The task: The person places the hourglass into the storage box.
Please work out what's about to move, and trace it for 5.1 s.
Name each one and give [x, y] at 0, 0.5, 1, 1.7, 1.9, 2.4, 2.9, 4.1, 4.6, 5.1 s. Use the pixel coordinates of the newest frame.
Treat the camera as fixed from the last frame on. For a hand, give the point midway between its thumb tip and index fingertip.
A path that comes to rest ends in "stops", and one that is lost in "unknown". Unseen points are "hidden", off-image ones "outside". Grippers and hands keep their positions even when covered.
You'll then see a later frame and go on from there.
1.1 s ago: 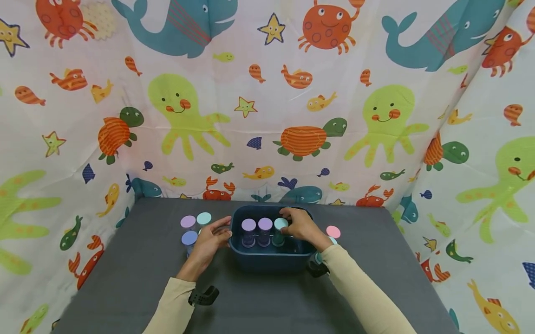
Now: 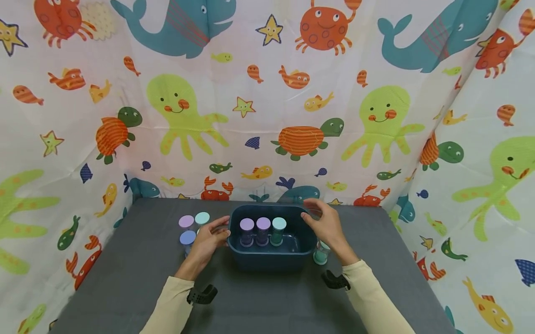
pink hourglass: [329, 234] [329, 234] [329, 234] [329, 234] [329, 234] [329, 234] [329, 234] [345, 226] [345, 216] [335, 211]
right hand: [304, 207] [320, 209] [329, 215] [338, 224] [336, 227] [335, 229] [331, 231] [348, 218] [349, 207] [339, 203]

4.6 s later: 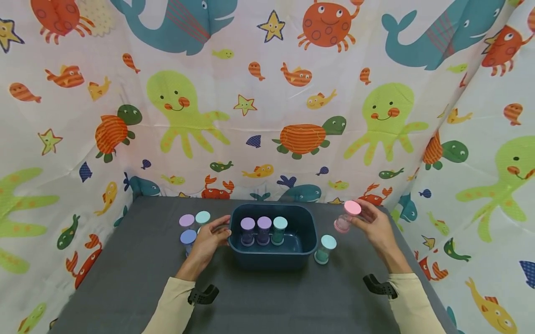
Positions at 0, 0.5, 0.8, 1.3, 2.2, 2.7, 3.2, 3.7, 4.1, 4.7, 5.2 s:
pink hourglass: [347, 216] [337, 211] [325, 212] [295, 220] [259, 227] [249, 234] [246, 238] [244, 242] [245, 243] stops
right hand: [351, 207] [342, 203] [331, 203] [300, 212] [263, 220] [250, 227] [247, 233] [245, 241] stops

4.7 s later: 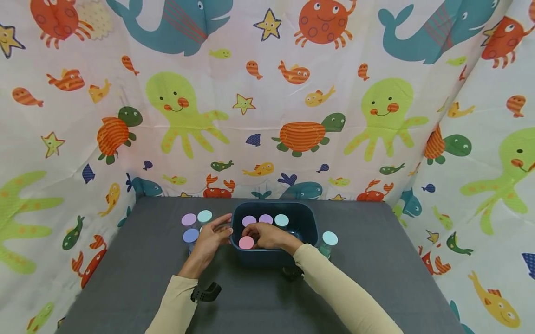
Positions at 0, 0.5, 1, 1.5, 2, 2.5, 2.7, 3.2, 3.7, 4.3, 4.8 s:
right hand: [248, 241] [247, 239] [260, 222] [284, 209] [304, 210] [324, 215] [328, 219] [335, 229] [332, 234] [329, 238] [328, 237]

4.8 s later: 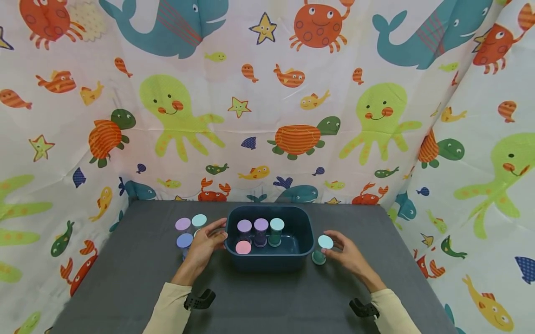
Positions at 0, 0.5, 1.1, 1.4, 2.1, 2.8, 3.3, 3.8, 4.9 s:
mint green hourglass: [322, 250] [326, 248] [333, 234] [335, 230] [325, 225] [302, 231] [285, 233] [278, 235] [265, 241]
right hand: [324, 240] [328, 240] [336, 225] [337, 219] [330, 213] [306, 221] [288, 224] [279, 227] [266, 238]

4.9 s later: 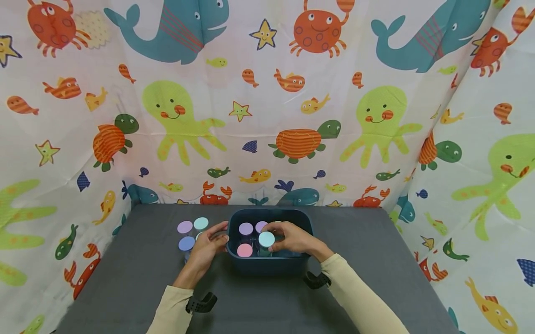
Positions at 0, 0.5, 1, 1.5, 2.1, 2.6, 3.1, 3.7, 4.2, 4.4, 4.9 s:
right hand: [268, 241] [266, 246] [265, 249] [264, 251] [265, 243] [277, 222] [303, 213] [314, 222] [314, 227] stops

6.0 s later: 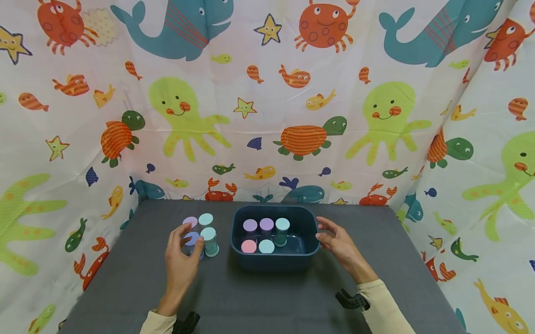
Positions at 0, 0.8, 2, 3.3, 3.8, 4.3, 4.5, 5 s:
blue hourglass: [194, 246] [194, 246] [194, 248] [208, 234] [233, 229] [256, 227] [261, 224] [276, 225]
left hand: [200, 230] [192, 236] [196, 240] [211, 224] [238, 219] [261, 219] [266, 215] [282, 217]

